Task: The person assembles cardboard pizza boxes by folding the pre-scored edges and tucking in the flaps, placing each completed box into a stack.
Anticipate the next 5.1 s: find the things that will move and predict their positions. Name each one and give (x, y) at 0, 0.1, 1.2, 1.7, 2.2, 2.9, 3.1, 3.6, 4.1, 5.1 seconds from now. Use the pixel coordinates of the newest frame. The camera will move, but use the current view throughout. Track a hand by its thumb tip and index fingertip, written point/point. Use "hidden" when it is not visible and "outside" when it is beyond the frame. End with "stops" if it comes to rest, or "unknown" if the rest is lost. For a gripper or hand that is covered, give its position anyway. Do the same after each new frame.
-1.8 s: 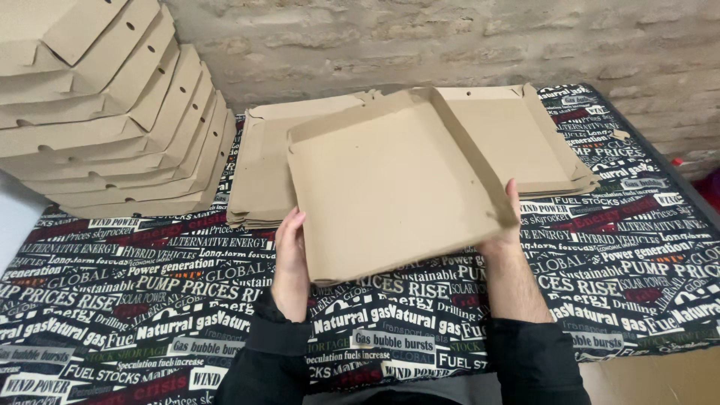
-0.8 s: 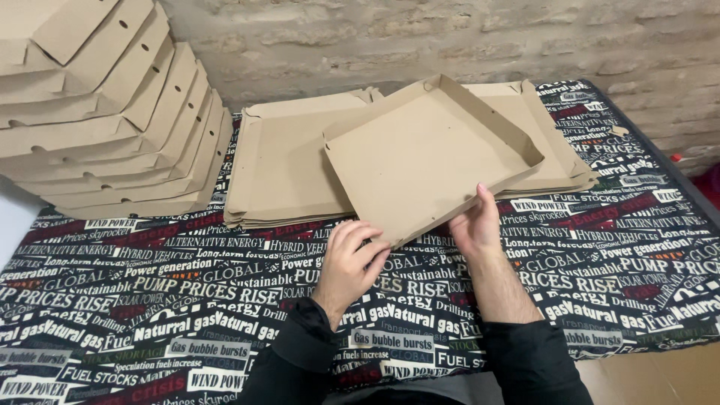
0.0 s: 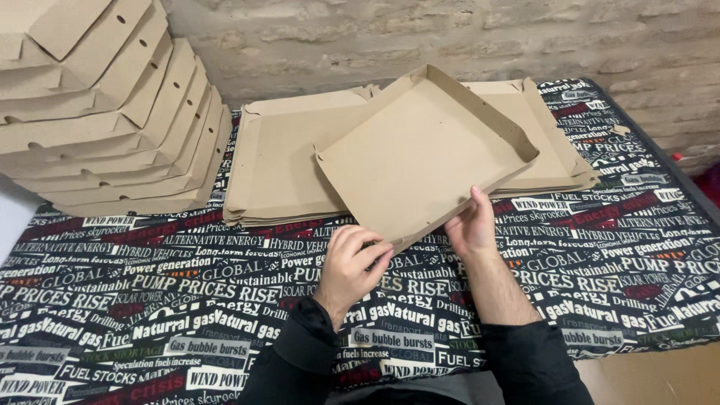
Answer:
cardboard pizza box base: (425, 160) (423, 158) (315, 191) (315, 191) (316, 190) (272, 180) stops
cardboard pizza box lid: (529, 124) (529, 124) (529, 124) (504, 118) (503, 111) (569, 158) (581, 164) (563, 149) (539, 134) (437, 148)
left hand: (391, 249)/(389, 247) (392, 250)/(390, 248) (402, 256)/(391, 239) (395, 255)/(383, 243) (407, 252)/(399, 236) (452, 203)/(449, 198) (468, 227)/(460, 195) (388, 235)/(378, 221) (333, 232)/(320, 226) (304, 204)/(288, 182)
right hand: (476, 193)/(465, 186) (473, 194)/(465, 187) (456, 186)/(459, 176) (470, 189)/(473, 183) (508, 142)/(509, 135) (514, 194)/(516, 184) (511, 203)/(517, 194) (511, 234)/(511, 229) (515, 173)/(503, 177) (482, 192)/(469, 180)

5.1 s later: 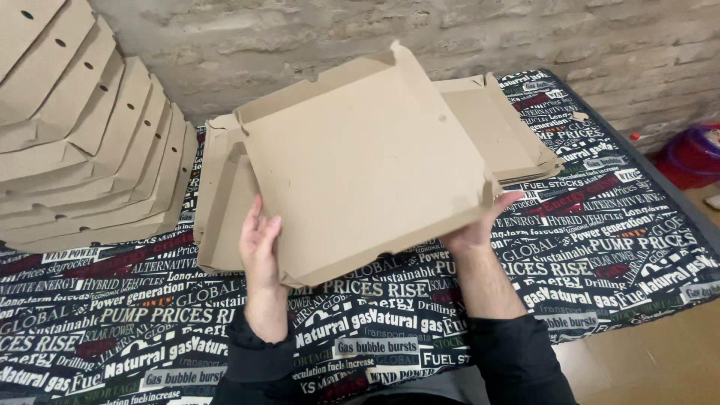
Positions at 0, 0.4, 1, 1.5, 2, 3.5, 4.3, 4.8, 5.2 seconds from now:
cardboard pizza box lid: (366, 169) (371, 198) (361, 203) (361, 204) (391, 153) (369, 156) (383, 208) (394, 149) (398, 155)
left hand: (275, 219)/(258, 197) (260, 224)/(259, 206) (255, 225)/(256, 206) (230, 205)/(260, 194) (394, 274)/(386, 246) (320, 224)/(306, 214) (271, 222)/(278, 221) (366, 252)/(344, 230) (386, 260)/(377, 260)
right hand: (453, 190)/(441, 179) (466, 183)/(452, 175) (451, 175)/(453, 178) (477, 183)/(465, 184) (464, 176)/(460, 167) (432, 196)/(431, 168) (468, 188)/(456, 188) (473, 169)/(456, 167) (452, 186)/(448, 182)

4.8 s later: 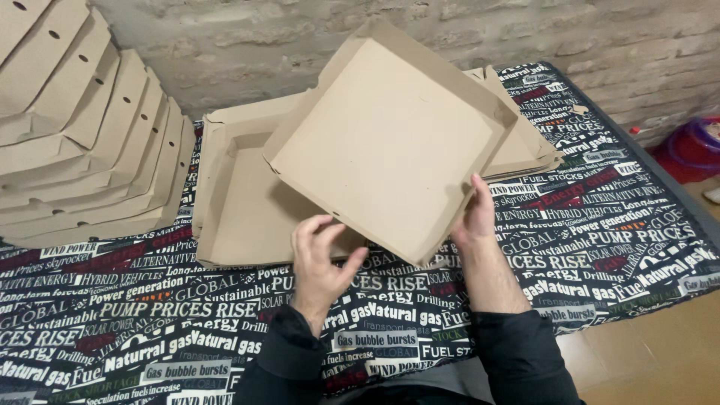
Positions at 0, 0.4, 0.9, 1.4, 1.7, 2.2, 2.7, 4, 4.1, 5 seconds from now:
cardboard pizza box base: (264, 210) (264, 210) (264, 210) (266, 203) (267, 205) (270, 207) (265, 212) (226, 279) hidden hidden
cardboard pizza box lid: (391, 144) (395, 150) (400, 141) (496, 82) (469, 58) (375, 70) (263, 124) (291, 193) (296, 194) (298, 190)
left hand: (363, 248)/(341, 226) (384, 256)/(375, 256) (387, 251)/(381, 245) (237, 273)/(198, 233) (240, 270)/(212, 262) (254, 275)/(229, 271) (257, 277)/(233, 276) (244, 274)/(190, 241) (245, 279)/(200, 236) (247, 264)/(218, 239)
right hand: (472, 163)/(454, 162) (451, 181)/(447, 177) (451, 179)/(450, 172) (524, 132)/(528, 144) (499, 83)/(504, 81) (403, 91)/(411, 58) (291, 144)/(289, 115) (307, 247)/(286, 226) (314, 254)/(290, 235) (377, 215)/(385, 192)

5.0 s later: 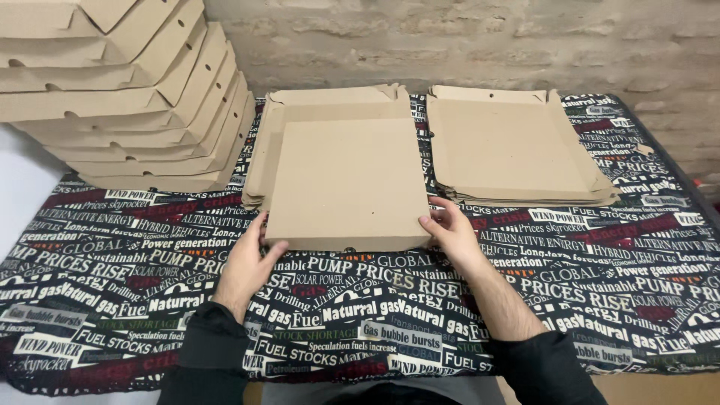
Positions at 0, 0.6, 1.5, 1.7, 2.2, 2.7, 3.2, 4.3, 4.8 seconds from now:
cardboard pizza box lid: (347, 180) (354, 159) outside outside outside outside stops
cardboard pizza box base: (332, 97) (332, 97) (332, 97) (332, 97) (332, 97) (332, 97) (332, 149) (431, 161) (443, 167)
left hand: (288, 242)/(265, 212) (319, 210)/(293, 211) outside outside outside (349, 212)/(344, 193) (356, 206)/(354, 202) (420, 232)/(411, 221) (377, 226)/(379, 217)
right hand: (419, 218)/(430, 197) (439, 208)/(439, 190) (439, 223)/(418, 231) (436, 230)/(417, 238) (432, 236)/(412, 245) (415, 242)/(407, 245) (411, 238)/(406, 242) (491, 192)/(486, 197) (504, 193)/(496, 201)

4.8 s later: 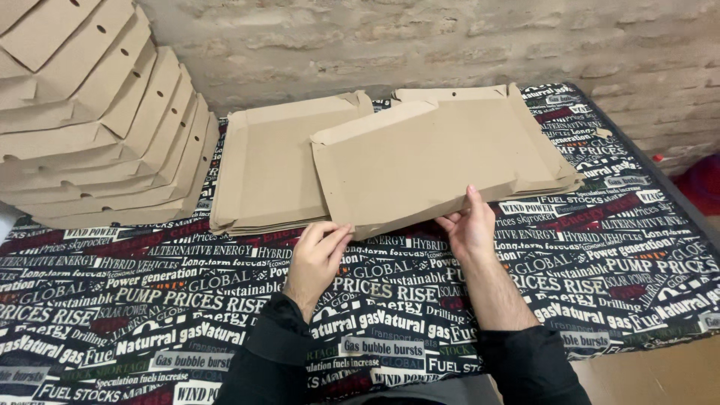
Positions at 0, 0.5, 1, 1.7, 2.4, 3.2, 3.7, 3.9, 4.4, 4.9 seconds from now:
cardboard pizza box base: (411, 169) (409, 170) (406, 178) (401, 180) (406, 179) (402, 178) (400, 179) (393, 187) (402, 182) (334, 189)
left hand: (350, 235)/(351, 226) (358, 247)/(361, 245) (272, 210)/(273, 207) (297, 214)/(301, 202) (370, 259)/(369, 258) (376, 252)/(375, 254) (301, 222)/(305, 222) (242, 225)/(267, 200) (324, 232)/(306, 202) (275, 232)/(257, 225)
right hand: (474, 188)/(468, 196) (462, 191)/(457, 197) (508, 179)/(483, 173) (530, 179)/(470, 154) (464, 190)/(461, 197) (451, 194)/(451, 197) (485, 184)/(467, 187) (494, 180)/(472, 182) (500, 183)/(477, 177) (405, 220)/(411, 187)

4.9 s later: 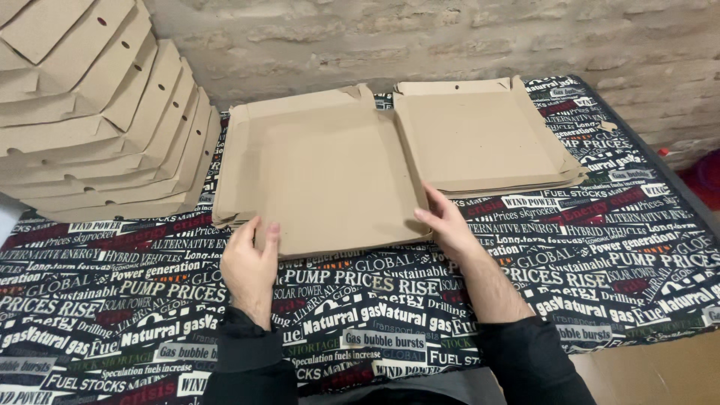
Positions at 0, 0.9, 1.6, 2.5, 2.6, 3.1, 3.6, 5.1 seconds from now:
cardboard pizza box base: (335, 182) (317, 189) stops
cardboard pizza box lid: (481, 135) (480, 134) (478, 121) (545, 184) (545, 184) (544, 187) (496, 199) (452, 153)
left hand: (276, 225)/(258, 219) (333, 255)/(320, 248) (337, 257)/(326, 244) (463, 202)/(474, 185) (460, 203)/(476, 187) (472, 219)/(467, 181) (394, 219)/(384, 197) (402, 238)/(401, 233)
right hand: (408, 214)/(414, 181) (445, 194)/(451, 185) (473, 157)/(476, 154) (509, 192)/(515, 184) (507, 193)/(512, 183) (505, 199)/(512, 190) (511, 261)/(507, 250) (495, 179)/(485, 176)

